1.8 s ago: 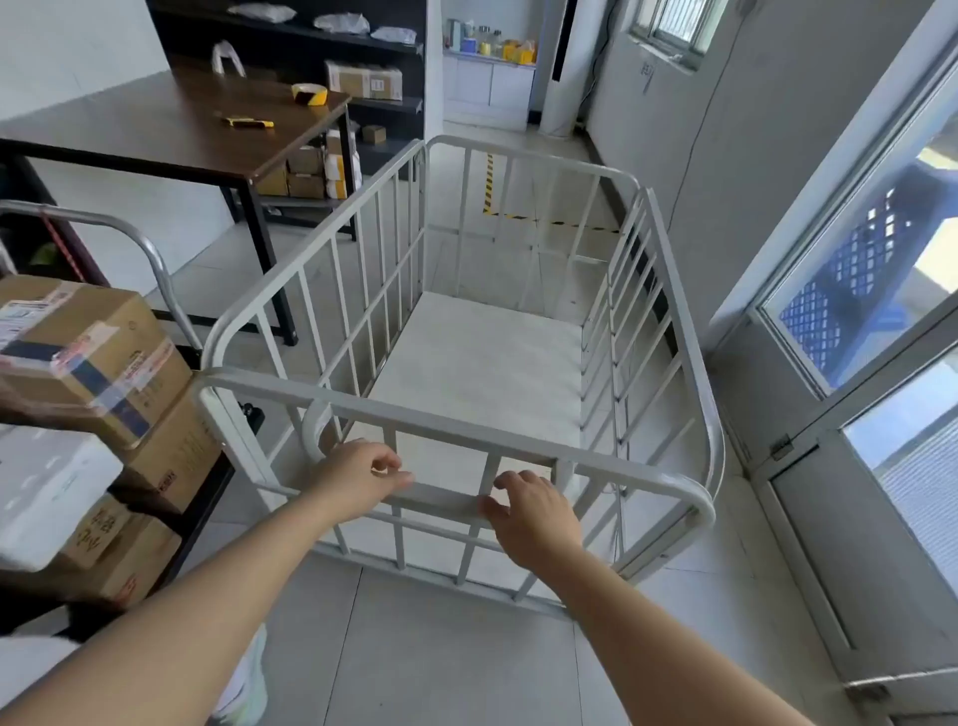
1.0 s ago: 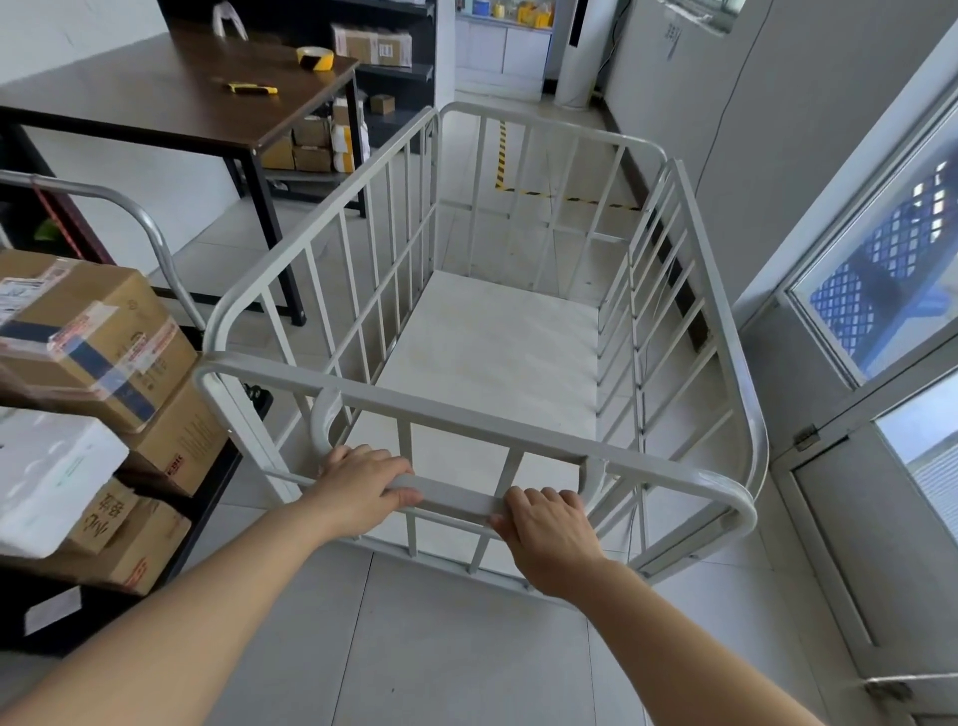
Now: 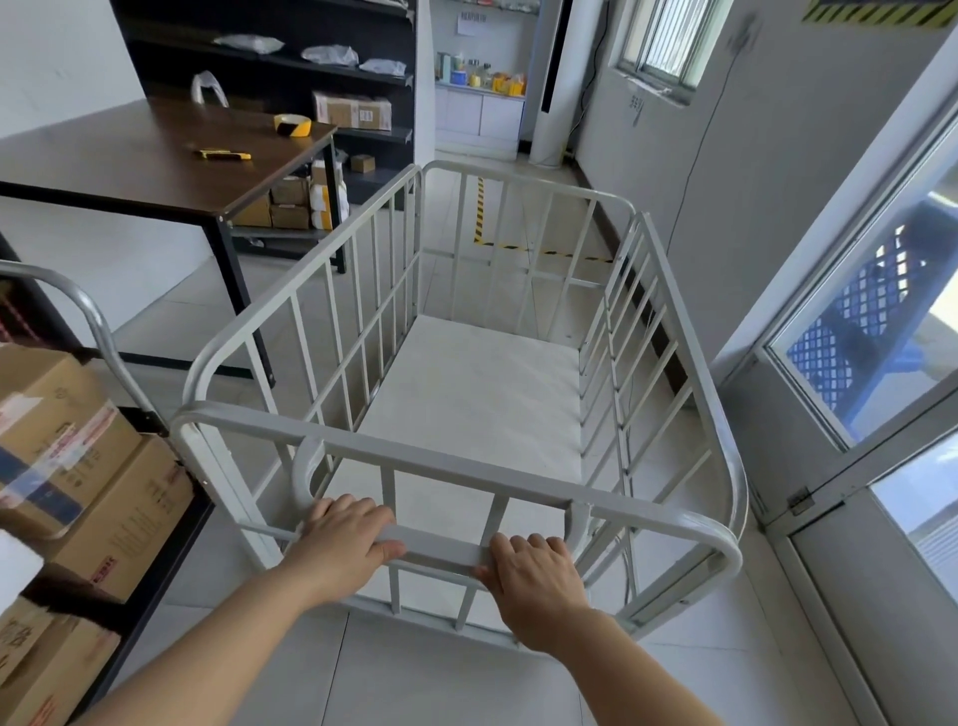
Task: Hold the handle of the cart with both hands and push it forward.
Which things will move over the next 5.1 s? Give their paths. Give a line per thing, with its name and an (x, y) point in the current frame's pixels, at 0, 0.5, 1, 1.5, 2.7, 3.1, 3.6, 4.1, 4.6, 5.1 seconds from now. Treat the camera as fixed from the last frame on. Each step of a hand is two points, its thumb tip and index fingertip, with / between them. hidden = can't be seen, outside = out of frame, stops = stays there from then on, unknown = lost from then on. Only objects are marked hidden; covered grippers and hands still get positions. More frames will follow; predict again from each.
white metal cage cart: (472, 422) (499, 348) (510, 306) (502, 268) (509, 192) (513, 179) (509, 160) (514, 149) (523, 138) (521, 129)
left hand: (407, 532)/(396, 523) (455, 439)/(434, 442) (467, 379)/(457, 381) (470, 328)/(460, 332) (476, 235)/(470, 240) (485, 217)/(479, 223) (496, 196)/(488, 202) (499, 182)/(493, 188) (501, 167)/(496, 171) (503, 157)/(499, 160)
right hand: (485, 565)/(497, 551) (518, 444)/(520, 450) (529, 373)/(532, 388) (522, 318)/(528, 338) (513, 218)/(517, 242) (519, 201)/(523, 224) (523, 181)/(528, 207) (525, 166)/(529, 190) (527, 152)/(529, 174) (526, 142)/(529, 162)

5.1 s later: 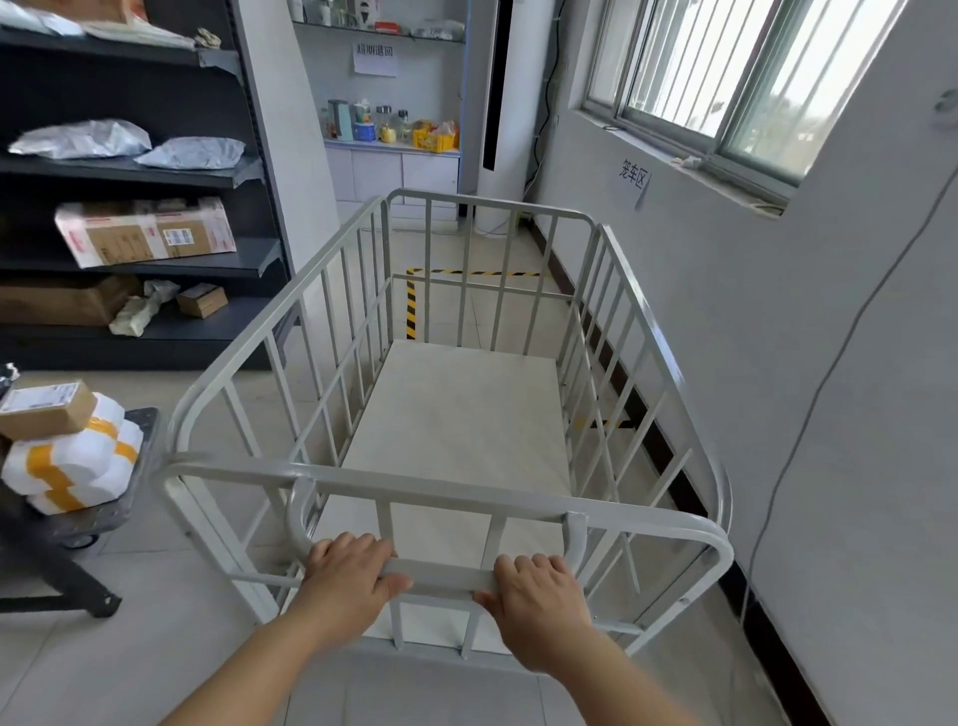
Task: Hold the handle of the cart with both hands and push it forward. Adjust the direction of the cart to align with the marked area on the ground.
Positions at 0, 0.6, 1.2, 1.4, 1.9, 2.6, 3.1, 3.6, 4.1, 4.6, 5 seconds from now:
white metal cage cart: (460, 442) (449, 350) (465, 288) (469, 275) (478, 249) (485, 221) (498, 206) (504, 205) (507, 202) (525, 193) (548, 210)
left hand: (408, 562)/(395, 564) (417, 439)/(405, 444) (425, 354)/(416, 359) (431, 336)/(422, 340) (454, 302)/(444, 307) (469, 264)/(460, 271) (474, 245)/(467, 248) (474, 237)/(468, 241) (475, 236)/(468, 243) (551, 214)/(549, 218) (585, 234)/(573, 242)
right hand: (486, 591)/(500, 568) (466, 439)/(489, 450) (469, 342)/(481, 361) (473, 323)/(484, 343) (491, 284)/(499, 306) (501, 243)/(507, 266) (505, 227)/(509, 249) (501, 236)/(511, 246) (501, 235)/(511, 246) (558, 208)/(556, 214) (607, 237)/(597, 237)

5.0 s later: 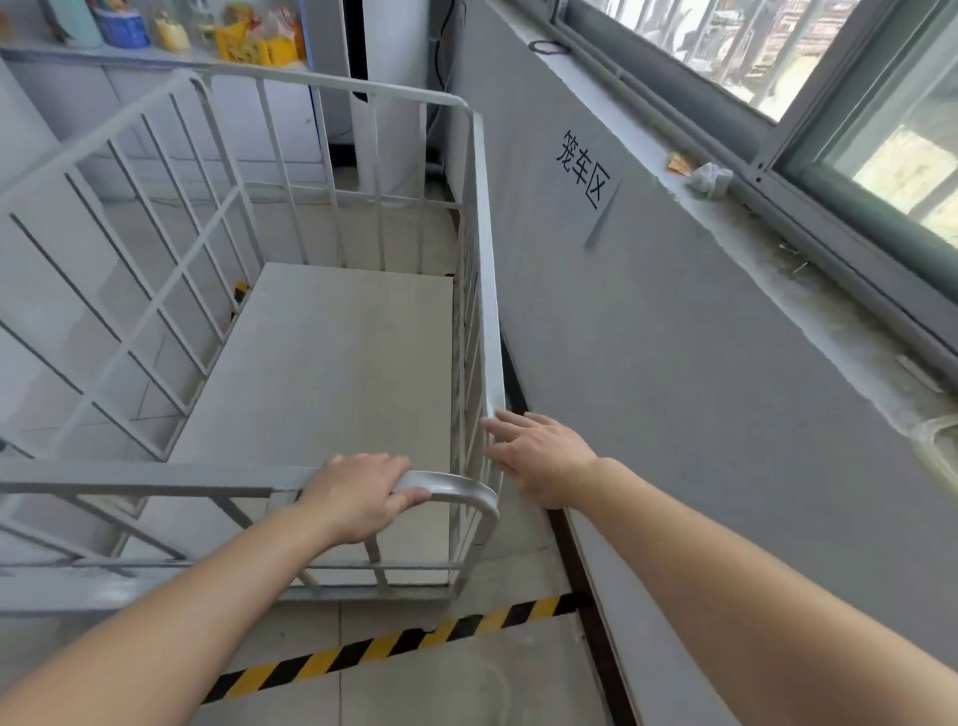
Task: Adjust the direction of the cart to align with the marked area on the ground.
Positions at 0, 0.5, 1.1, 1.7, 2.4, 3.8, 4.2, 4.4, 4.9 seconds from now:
white metal cage cart: (329, 392) (371, 387) (354, 386) (370, 376) (362, 381) (377, 376) (384, 384) (382, 383) (378, 411)
left hand: (430, 488)/(408, 479) (422, 488)/(388, 490) (380, 501)/(369, 497) (390, 490)/(364, 513) (395, 492)/(373, 509) (413, 493)/(388, 509) (413, 513)/(381, 533) (408, 523)/(373, 545) (408, 529)/(377, 542)
right hand: (501, 462)/(478, 447) (480, 454)/(453, 417) (445, 465)/(430, 425) (439, 439)/(437, 414) (443, 444)/(445, 421) (457, 445)/(457, 424) (457, 463)/(457, 438) (449, 472)/(449, 445) (452, 472)/(452, 445)

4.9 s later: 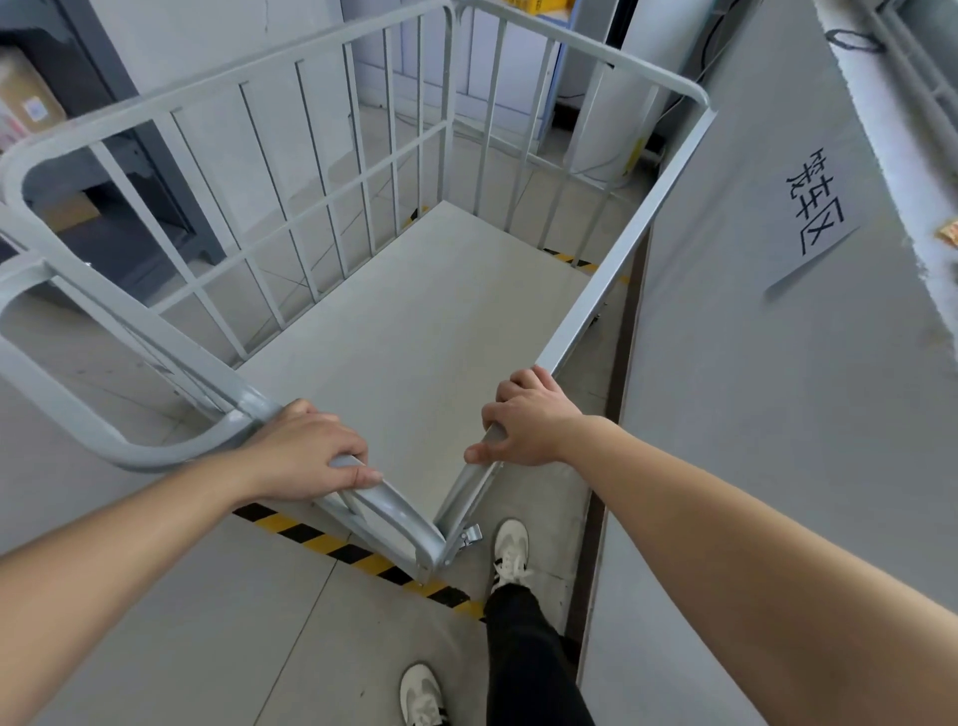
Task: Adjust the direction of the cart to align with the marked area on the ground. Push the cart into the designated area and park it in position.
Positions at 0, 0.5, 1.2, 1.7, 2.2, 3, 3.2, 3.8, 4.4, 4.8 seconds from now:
white metal cage cart: (424, 356) (410, 362) (424, 354) (434, 338) (436, 322) (435, 335) (433, 331) (389, 297) (243, 252) (201, 220)
left hand: (382, 476)/(365, 472) (362, 482)/(343, 481) (387, 468)/(362, 471) (394, 446)/(375, 450) (398, 445)/(380, 450) (401, 444)/(375, 453) (407, 445)/(374, 454) (356, 424)/(344, 419) (117, 278)/(150, 250) (54, 227)/(87, 208)
right hand: (462, 450)/(485, 426) (446, 456)/(473, 431) (465, 447)/(488, 424) (470, 431)/(493, 409) (473, 428)/(496, 409) (473, 427)/(496, 408) (474, 427)/(497, 408) (385, 399)/(383, 392) (176, 305)/(199, 322) (98, 245)/(120, 267)

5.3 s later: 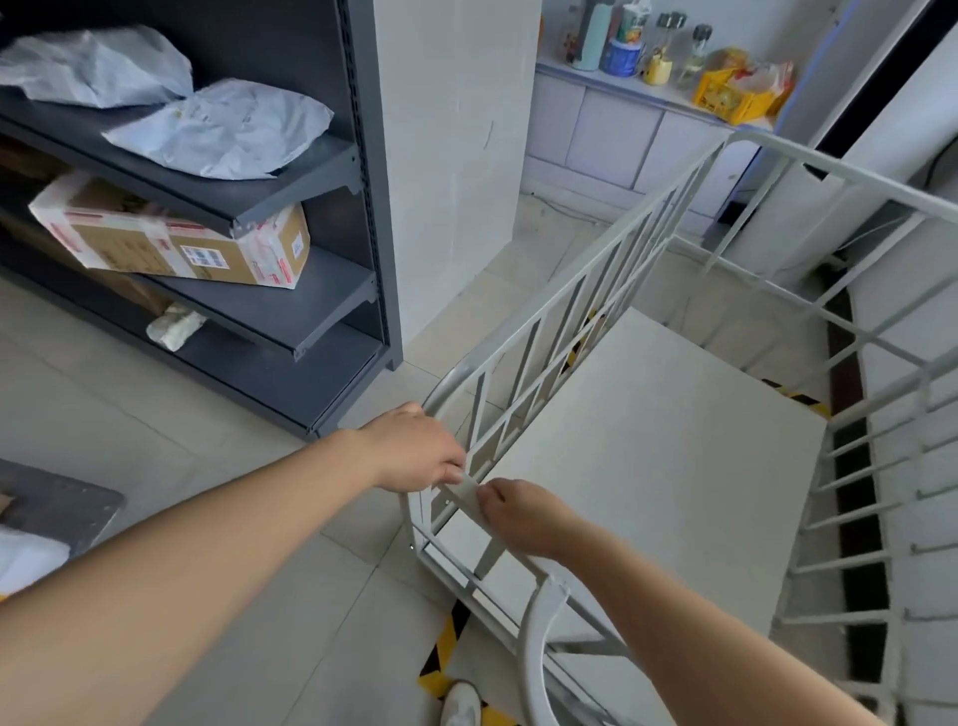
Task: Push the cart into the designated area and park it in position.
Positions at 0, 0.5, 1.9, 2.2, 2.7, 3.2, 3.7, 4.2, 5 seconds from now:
white metal cage cart: (644, 472) (587, 433) (540, 373) (540, 375) (537, 377) (534, 376) (539, 373) (539, 376) (539, 385)
left hand: (463, 470)/(439, 478) (448, 440)/(439, 436) (450, 435)/(443, 413) stops
right hand: (487, 487)/(493, 515) (456, 454)/(463, 499) (493, 498)/(495, 526) (494, 490)/(491, 523) (485, 481)/(492, 526) (484, 481)/(491, 526) (485, 481)/(493, 523) (484, 480)/(489, 525) (490, 487)/(496, 532)

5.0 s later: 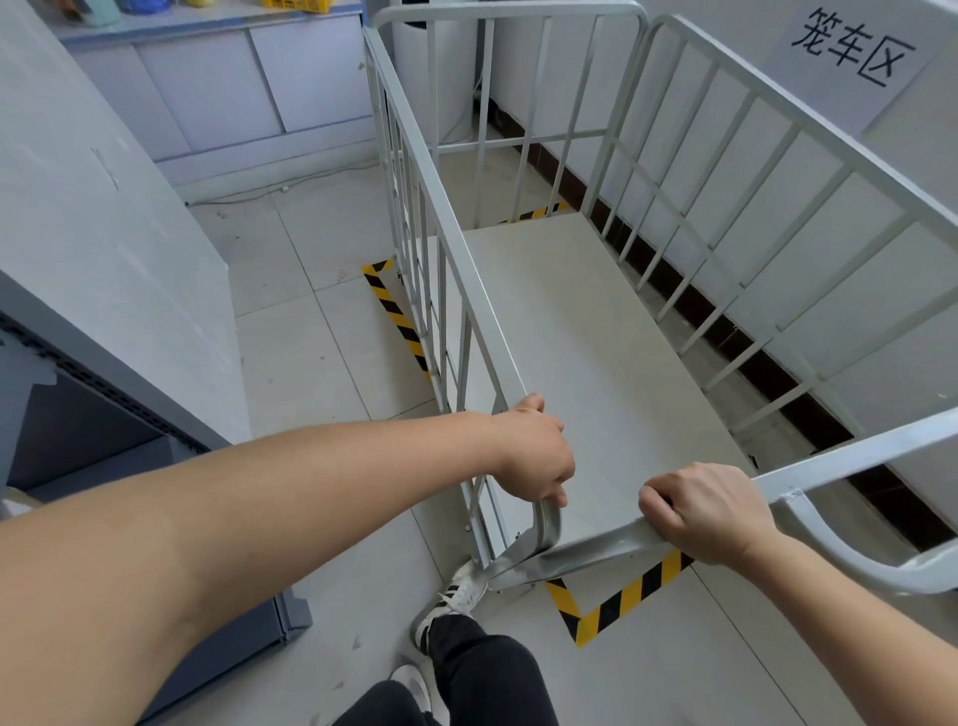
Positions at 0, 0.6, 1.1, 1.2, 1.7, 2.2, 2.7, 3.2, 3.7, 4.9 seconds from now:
white metal cage cart: (576, 370) (575, 370) (573, 372) (575, 370) (571, 370) (571, 366) (575, 367) (580, 369) (579, 365) (616, 361)

